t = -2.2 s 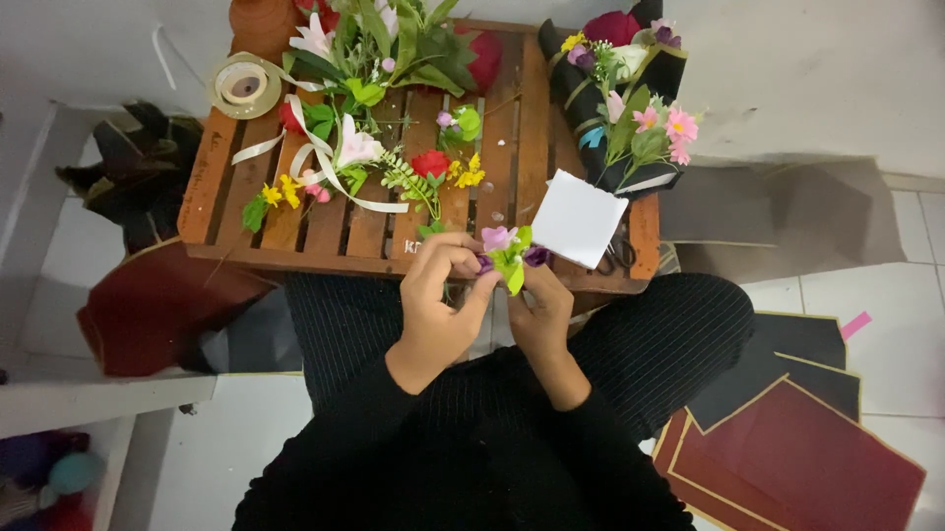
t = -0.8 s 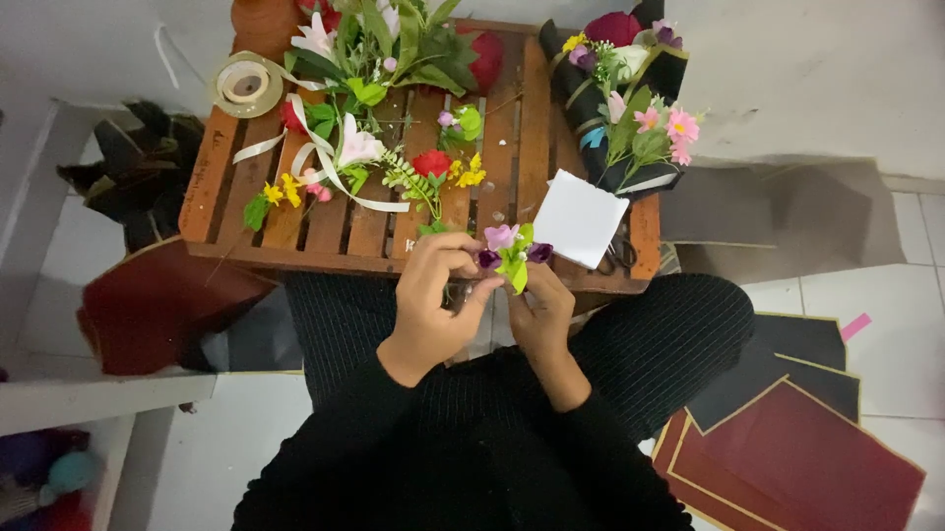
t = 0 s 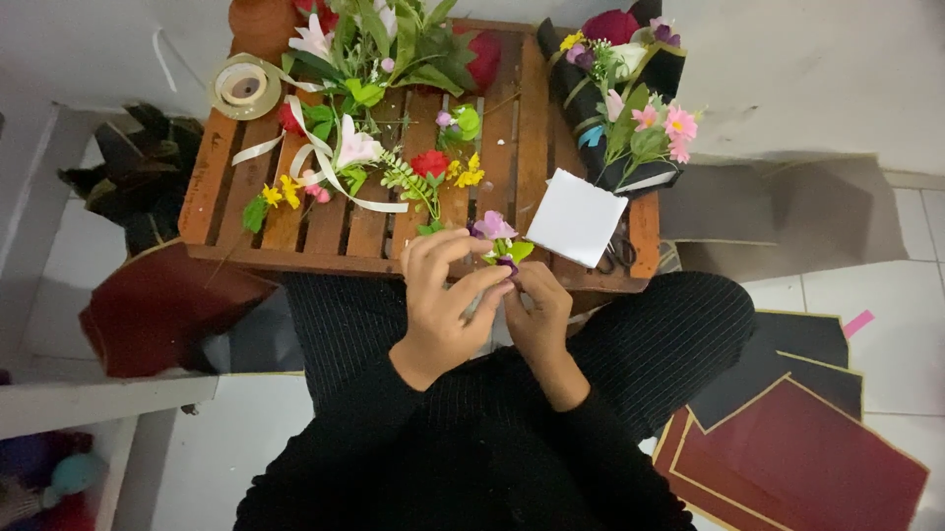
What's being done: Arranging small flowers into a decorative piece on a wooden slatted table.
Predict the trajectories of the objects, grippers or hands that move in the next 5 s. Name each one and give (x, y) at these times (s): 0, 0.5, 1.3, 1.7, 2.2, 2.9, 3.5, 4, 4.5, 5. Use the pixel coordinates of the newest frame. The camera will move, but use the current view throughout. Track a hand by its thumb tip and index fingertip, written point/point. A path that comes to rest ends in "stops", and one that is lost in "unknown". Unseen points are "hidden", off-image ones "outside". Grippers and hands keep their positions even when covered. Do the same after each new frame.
purple and lilac flower sprig with green leaves: (501, 246) (496, 247) (510, 241) (512, 248) (499, 258) (511, 243) (501, 242) (517, 260) (502, 255) (501, 253)
left hand: (511, 276)/(510, 275) (507, 274)/(498, 282) (459, 257)/(462, 231) (508, 269)/(506, 267) (496, 271)/(498, 279) (520, 286)/(513, 288) (513, 276)/(506, 283) (515, 277)/(512, 287) (503, 269)/(502, 271) (497, 272)/(489, 283)
right hand: (509, 271)/(497, 277) (507, 277)/(500, 283) (512, 276)/(508, 279) (503, 276)/(500, 287) (516, 274)/(517, 273) (535, 255)/(530, 255) (523, 279)/(518, 276) (504, 268)/(521, 284) (512, 285)/(532, 259) (514, 275)/(513, 275)

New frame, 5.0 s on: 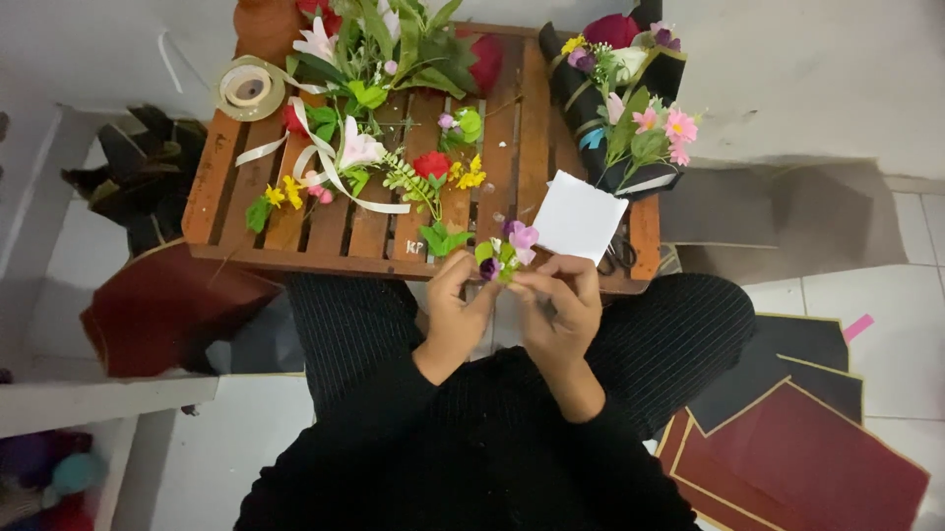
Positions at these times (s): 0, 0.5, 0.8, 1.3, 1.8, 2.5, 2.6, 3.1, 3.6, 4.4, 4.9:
purple and lilac flower sprig with green leaves: (503, 254) (511, 266) (513, 274) (512, 271) (520, 283) stops
left hand: (499, 273)/(491, 284) (504, 276)/(491, 294) (509, 273)/(502, 294) (502, 276)/(504, 288) (510, 283)/(513, 293) (511, 282)/(511, 291) stops
right hand: (517, 275)/(515, 275) (530, 266)/(520, 252) (517, 273)/(510, 265) (565, 272)/(565, 261) (536, 280)/(548, 277) (540, 274)/(547, 272) (551, 277)/(556, 279) (552, 276)/(534, 270) (551, 280)/(537, 275) (541, 295)/(535, 286) (545, 283)/(550, 278)

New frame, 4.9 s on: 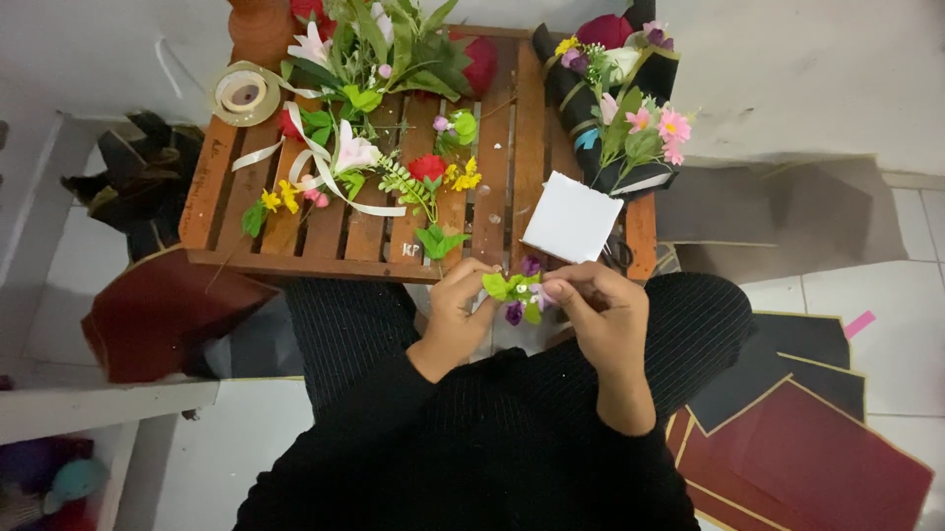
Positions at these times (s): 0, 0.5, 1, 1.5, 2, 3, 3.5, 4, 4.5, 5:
purple and lilac flower sprig with green leaves: (520, 291) (520, 291) (498, 262) (497, 254) (487, 264) (496, 261) (496, 256) (492, 266) (506, 255) (495, 276)
left hand: (503, 283)/(508, 285) (503, 285)/(508, 287) (508, 279)/(501, 280) (491, 268)/(497, 274) (473, 278)/(467, 262) (464, 268)/(480, 263) (464, 299)/(488, 280) (466, 287)/(488, 286) (446, 259)/(459, 258) (502, 290)/(503, 283)
right hand: (541, 283)/(545, 278) (533, 288)/(534, 274) (524, 280)/(525, 265) (501, 282)/(501, 288) (493, 292)/(490, 291) (497, 292)/(494, 297) (497, 293)/(498, 296) (500, 290)/(495, 291) (513, 282)/(512, 290) (499, 293)/(498, 305)

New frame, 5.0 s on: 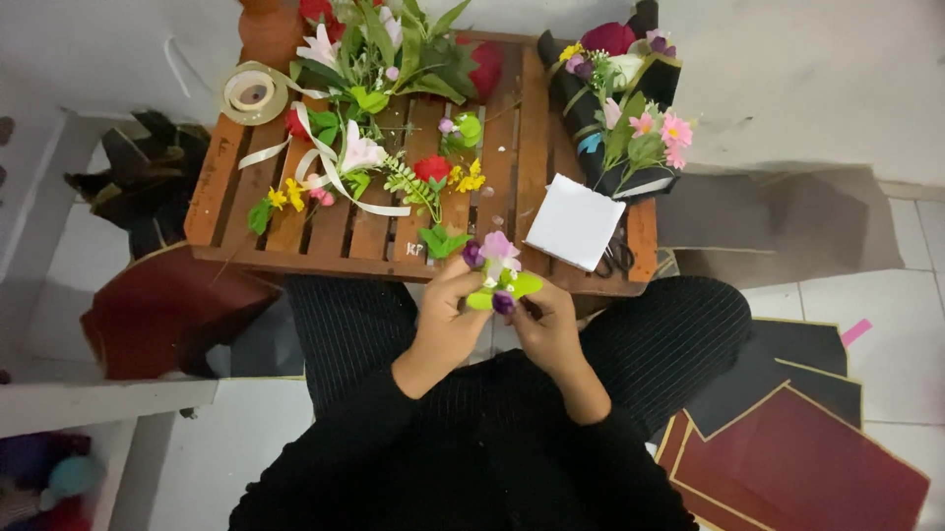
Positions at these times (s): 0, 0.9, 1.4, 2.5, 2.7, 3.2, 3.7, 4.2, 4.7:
purple and lilac flower sprig with green leaves: (499, 274) (501, 290) (506, 291) (525, 297) (512, 276) (497, 256) (498, 253) stops
left hand: (505, 289)/(507, 282) (503, 280)/(494, 297) (496, 281)/(490, 299) (521, 304)/(523, 313) (515, 295)/(518, 298) (505, 289)/(507, 288) (504, 289)/(510, 299) (511, 290)/(511, 303) (507, 283)/(506, 292)
right hand: (503, 292)/(501, 303) (511, 287)/(512, 268) (528, 273)/(526, 270) (526, 273)/(528, 283) (574, 249)/(567, 256) (508, 288)/(504, 274) (527, 275)/(524, 271) (505, 282)/(502, 279) (501, 284)/(520, 261)

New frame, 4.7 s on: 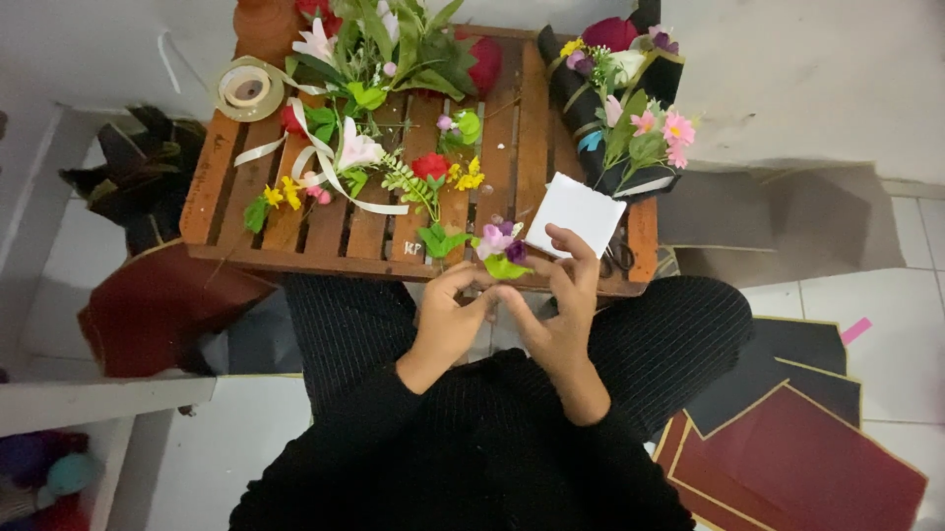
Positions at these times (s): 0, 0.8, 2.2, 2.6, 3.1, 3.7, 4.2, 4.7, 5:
purple and lilac flower sprig with green leaves: (501, 249) (504, 251) (510, 257) (502, 254) (511, 266) (516, 273) (514, 280) (511, 266) (530, 270)
left hand: (506, 284)/(505, 293) (511, 285)/(504, 290) (500, 282)/(492, 296) (502, 283)/(491, 289) (508, 283)/(497, 293) (503, 285)/(500, 296) (492, 288)/(491, 296) (503, 282)/(505, 290) (542, 277)/(535, 283)
right hand: (500, 285)/(520, 261) (506, 276)/(507, 277) (506, 282)/(503, 278) (554, 267)/(546, 256) (511, 272)/(504, 260) (563, 254)/(554, 259) (546, 273)/(537, 262) (534, 282)/(526, 277) (524, 283)/(526, 280)

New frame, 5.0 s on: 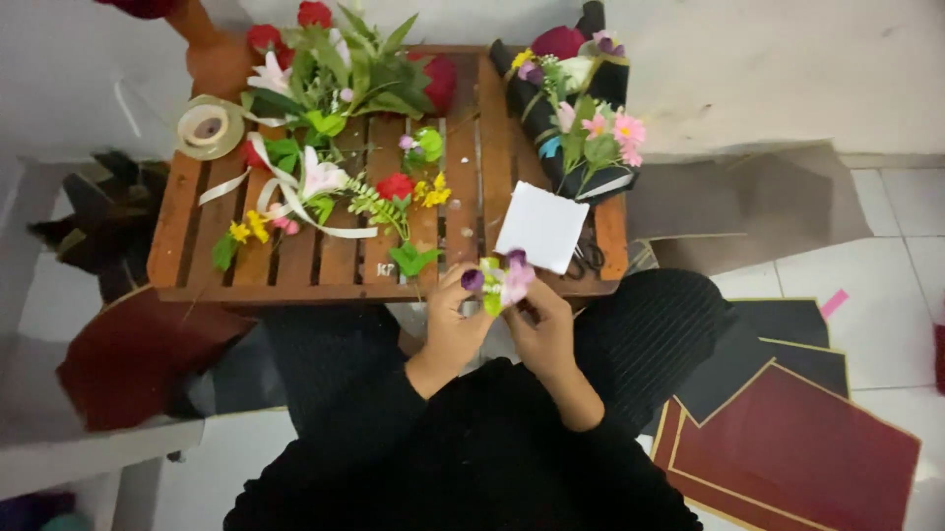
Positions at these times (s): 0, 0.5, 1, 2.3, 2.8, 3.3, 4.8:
purple and lilac flower sprig with green leaves: (498, 280) (578, 230) (537, 248) (531, 214) (522, 230) (525, 246) (507, 233)
white foam block with pink flowers: (540, 227) (536, 228) (498, 212) (490, 226) stops
left hand: (509, 287)/(503, 293) (534, 231)/(515, 200) (501, 239)/(466, 192) (499, 251)/(456, 202) stops
right hand: (494, 294)/(495, 291) (566, 256)/(562, 253) (539, 258)/(539, 262) (514, 221)/(518, 222) (516, 234)/(519, 216) (553, 225)/(544, 219) (509, 235)/(521, 217)

